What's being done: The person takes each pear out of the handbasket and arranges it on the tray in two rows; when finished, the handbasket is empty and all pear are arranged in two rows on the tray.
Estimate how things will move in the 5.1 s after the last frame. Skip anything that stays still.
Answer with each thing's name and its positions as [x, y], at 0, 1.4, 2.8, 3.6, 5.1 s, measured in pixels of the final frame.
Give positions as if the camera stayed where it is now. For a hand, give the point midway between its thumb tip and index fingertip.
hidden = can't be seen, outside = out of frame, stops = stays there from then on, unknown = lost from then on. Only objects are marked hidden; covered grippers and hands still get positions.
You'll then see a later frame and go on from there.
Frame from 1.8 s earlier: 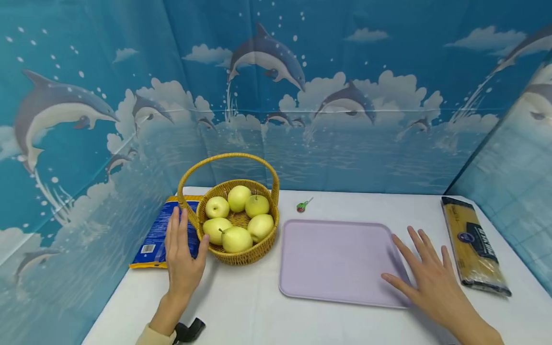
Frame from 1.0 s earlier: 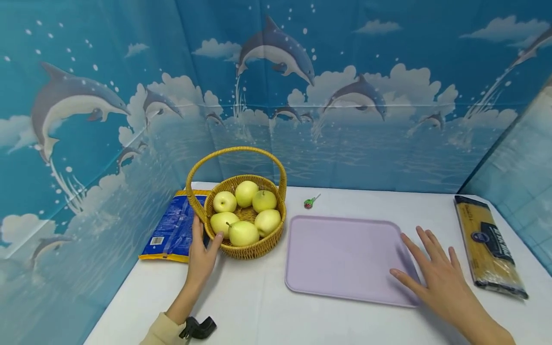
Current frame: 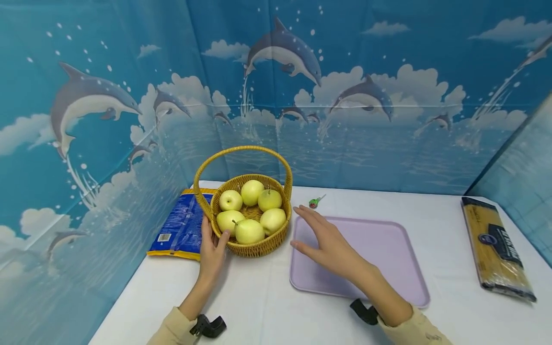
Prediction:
yellow-green pear: [249, 232] [246, 231] [280, 214] [305, 221] hidden
right hand: [301, 225] [250, 232] [285, 209] [315, 214] [289, 209]

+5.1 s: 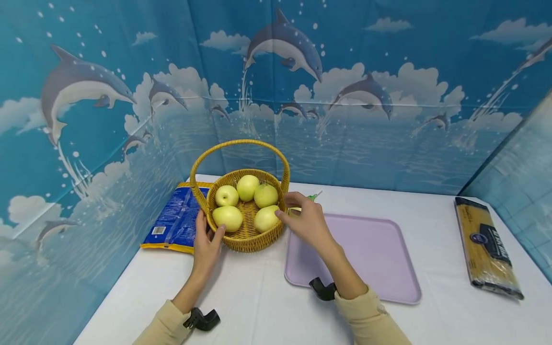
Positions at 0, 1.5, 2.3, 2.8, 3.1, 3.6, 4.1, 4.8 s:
yellow-green pear: [228, 218] [224, 217] [226, 222] [238, 208] [254, 208] [296, 210] [338, 212] [340, 221]
right hand: [287, 205] [236, 212] [235, 221] [244, 207] [259, 206] [303, 207] [347, 208] [352, 218]

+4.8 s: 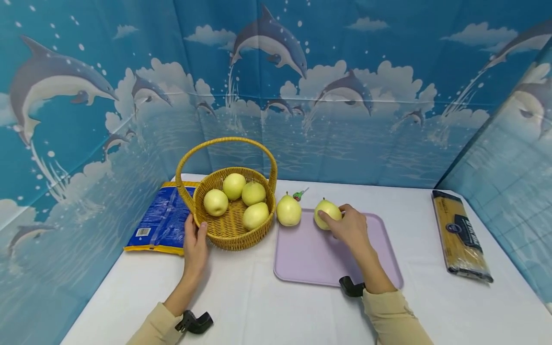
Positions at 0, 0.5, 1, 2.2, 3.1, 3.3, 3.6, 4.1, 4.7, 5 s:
yellow-green pear: [216, 202] [216, 202] [216, 202] [216, 202] [211, 203] [212, 210] [213, 211] [220, 202] [249, 208] [274, 211]
right hand: [338, 212] [336, 208] [327, 201] [243, 201] [219, 201] [219, 207] [219, 209] [226, 199] [256, 205] [279, 211]

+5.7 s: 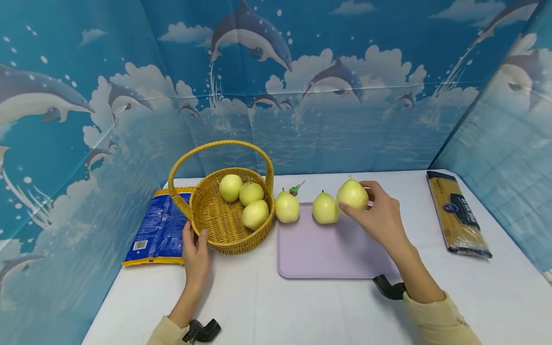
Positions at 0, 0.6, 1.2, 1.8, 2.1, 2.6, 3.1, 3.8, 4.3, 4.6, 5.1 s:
yellow-green pear: [353, 196] [368, 204] [372, 206] stops
yellow-green pear: [255, 215] [255, 215] [255, 215] [255, 215] [255, 215] [255, 215] [255, 215] [255, 215] [249, 217] [239, 226] [228, 226]
right hand: [357, 195] [374, 203] [379, 202] [380, 200] [380, 196] [369, 188] [336, 201] [267, 206] [255, 214] [245, 222] [234, 223]

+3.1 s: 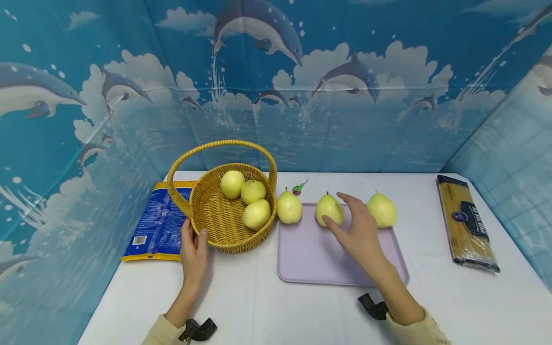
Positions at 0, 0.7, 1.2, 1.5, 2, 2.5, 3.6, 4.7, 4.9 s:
yellow-green pear: [256, 215] [256, 215] [250, 218] [239, 227] [228, 226] [230, 216] [290, 262] [290, 263] [295, 263]
right hand: [341, 206] [269, 209] [256, 216] [246, 224] [234, 224] [235, 214] [292, 257] [294, 256] [296, 254]

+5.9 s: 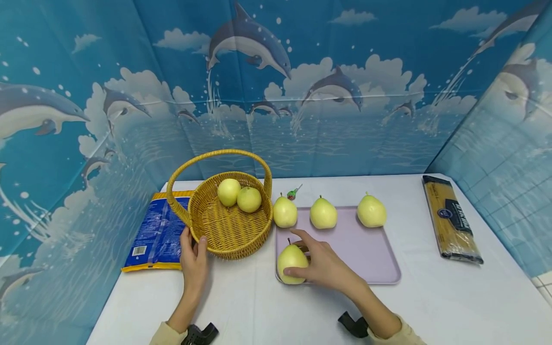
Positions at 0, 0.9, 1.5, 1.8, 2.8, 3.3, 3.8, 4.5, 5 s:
darker green pear: [249, 199] [249, 199] [249, 199] [249, 199] [248, 201] [244, 204] [235, 220] [235, 228] [258, 217]
right hand: [296, 250] [300, 256] [273, 218] [264, 207] [256, 202] [252, 201] [243, 216] [241, 225] [264, 214]

